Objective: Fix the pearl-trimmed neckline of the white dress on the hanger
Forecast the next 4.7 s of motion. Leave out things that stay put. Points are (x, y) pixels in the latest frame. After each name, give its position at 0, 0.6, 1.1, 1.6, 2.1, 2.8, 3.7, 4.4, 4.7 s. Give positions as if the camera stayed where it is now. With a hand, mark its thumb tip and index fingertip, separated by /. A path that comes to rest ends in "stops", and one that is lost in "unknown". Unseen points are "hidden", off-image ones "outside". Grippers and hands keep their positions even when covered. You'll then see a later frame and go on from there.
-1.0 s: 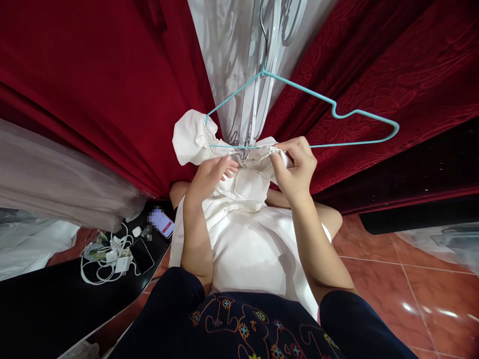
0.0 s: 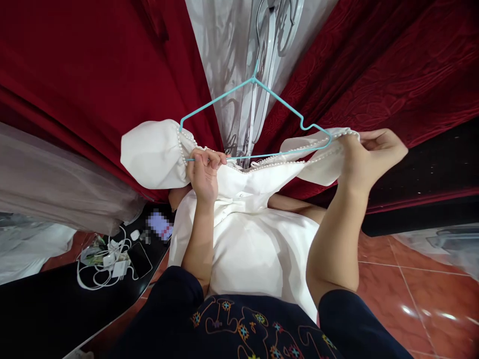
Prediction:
light blue clothes hanger: (253, 122) (250, 122) (254, 122) (258, 122) (253, 121) (244, 121) (260, 121) stops
left hand: (198, 151)/(205, 167) (200, 146)/(207, 162) (202, 158)/(188, 147) (166, 128)/(177, 126) (223, 169)/(220, 154) (207, 157)/(208, 154) (204, 168)/(203, 159) (165, 124)/(162, 125) (187, 122)/(179, 110)
right hand: (340, 135)/(352, 137) (259, 157)/(259, 153) (261, 157)/(262, 163) (266, 155)/(269, 159) (256, 154)/(256, 156) (324, 123)/(316, 122) (270, 157)/(270, 162) stops

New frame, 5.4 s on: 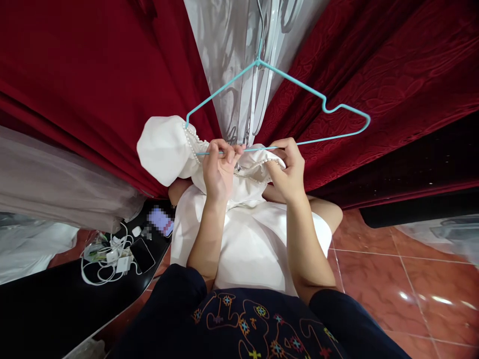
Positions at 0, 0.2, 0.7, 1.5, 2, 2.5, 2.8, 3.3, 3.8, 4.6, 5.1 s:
light blue clothes hanger: (260, 110) (261, 108) (251, 109) (251, 110) (256, 112) (257, 110) (258, 112) (255, 108) (245, 106) (245, 106) (261, 108)
left hand: (211, 137)/(227, 150) (203, 136)/(218, 154) (200, 136)/(212, 154) (205, 133)/(215, 150) (228, 167)/(237, 169) (198, 131)/(189, 115) (149, 134)/(156, 132) (217, 154)/(230, 151) (209, 144)/(211, 146) (206, 146)/(207, 147) (226, 150)/(225, 148)
right hand: (266, 162)/(269, 153) (297, 159)/(321, 150) (368, 101)/(392, 106) (254, 152)/(255, 147) (265, 149)/(263, 153) (266, 150)/(264, 157) (272, 148)/(270, 154) (266, 146)/(263, 152) (280, 136)/(321, 115) (333, 116)/(326, 119) (285, 159)/(287, 140)

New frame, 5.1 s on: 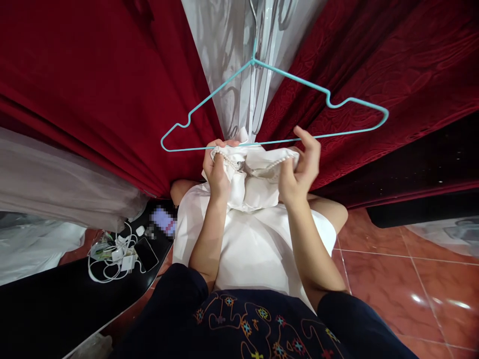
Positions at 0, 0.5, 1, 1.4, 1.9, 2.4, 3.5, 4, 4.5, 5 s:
white dress with pearl-trimmed neckline: (247, 214) (241, 209) (240, 211) (239, 211) (241, 212) (241, 210) (241, 211) (242, 208) stops
left hand: (224, 150)/(224, 149) (169, 159)/(164, 154) (175, 128)/(168, 115) (168, 132)/(166, 128) (177, 110)/(175, 108) (154, 106)/(149, 103) (211, 140)/(217, 157) (199, 139)/(208, 157) stops
right hand: (284, 158)/(286, 140) (285, 140)/(278, 144) (273, 151)/(271, 148) (274, 150)/(272, 149) (265, 151)/(263, 151) (272, 150)/(271, 150) (271, 157)/(266, 150) (361, 140)/(386, 137) (349, 117)/(352, 108) (316, 116)/(324, 114)

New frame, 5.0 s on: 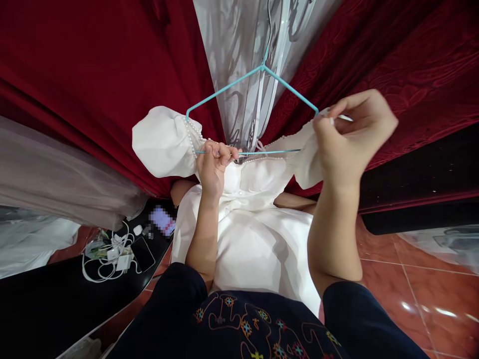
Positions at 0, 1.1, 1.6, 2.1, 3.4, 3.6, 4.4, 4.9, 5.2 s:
light blue clothes hanger: (259, 114) (261, 116) (262, 117) (261, 115) (259, 116) (259, 113) (271, 114) stops
left hand: (207, 139)/(214, 159) (211, 142)/(201, 121) (154, 148)/(149, 140) (220, 152)/(224, 153) (216, 151)/(220, 158) (219, 151)/(221, 156) (205, 161)/(203, 154) (179, 120)/(173, 117) (203, 128)/(202, 121)
right hand: (321, 124)/(330, 122) (262, 154)/(265, 160) (267, 150)/(269, 157) (261, 150)/(262, 153) (391, 118)/(386, 127) (389, 153)/(375, 150) (282, 150)/(276, 150) (280, 151)/(275, 153) (284, 151)/(277, 154)

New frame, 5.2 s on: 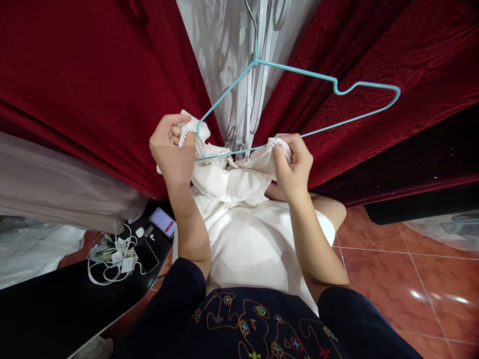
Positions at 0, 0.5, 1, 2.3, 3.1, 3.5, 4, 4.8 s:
light blue clothes hanger: (262, 110) (259, 111) (261, 110) (245, 109) (244, 110) (245, 110) (242, 110) (247, 110)
left hand: (193, 128)/(192, 121) (191, 131)/(189, 124) (200, 133)/(191, 126) (198, 146)/(211, 157) (197, 142)/(209, 153) (197, 140)/(211, 155) (197, 141)/(209, 153) (217, 147)/(223, 148)
right hand: (276, 146)/(271, 149) (272, 148)/(269, 151) (271, 144)/(268, 150) (353, 117)/(354, 120) (326, 125)/(335, 132) (306, 114)/(317, 121) (281, 132)/(291, 133) (250, 156)/(248, 146)

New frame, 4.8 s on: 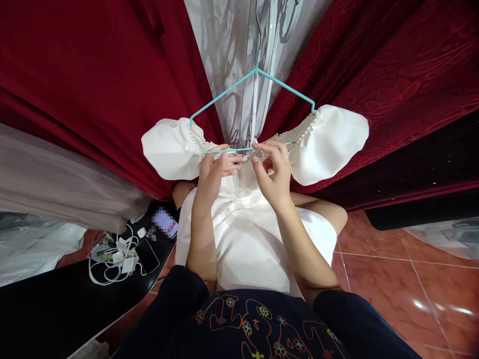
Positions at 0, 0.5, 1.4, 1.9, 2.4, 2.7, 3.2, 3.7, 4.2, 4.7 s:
left hand: (225, 148)/(229, 150) (208, 142)/(190, 126) (154, 157)/(150, 155) (214, 157)/(205, 153) (221, 160)/(227, 149) (216, 151)/(225, 150) (211, 150)/(219, 153) (211, 154)/(219, 158) (219, 152)/(230, 150) (221, 152)/(228, 153)
right hand: (256, 158)/(254, 148) (254, 158)/(250, 150) (258, 154)/(255, 154) (253, 153)/(250, 152) (251, 152)/(248, 152) (278, 140)/(276, 131) (324, 124)/(318, 118) (317, 121)/(313, 120) (337, 158)/(347, 151) (261, 159)/(254, 149)

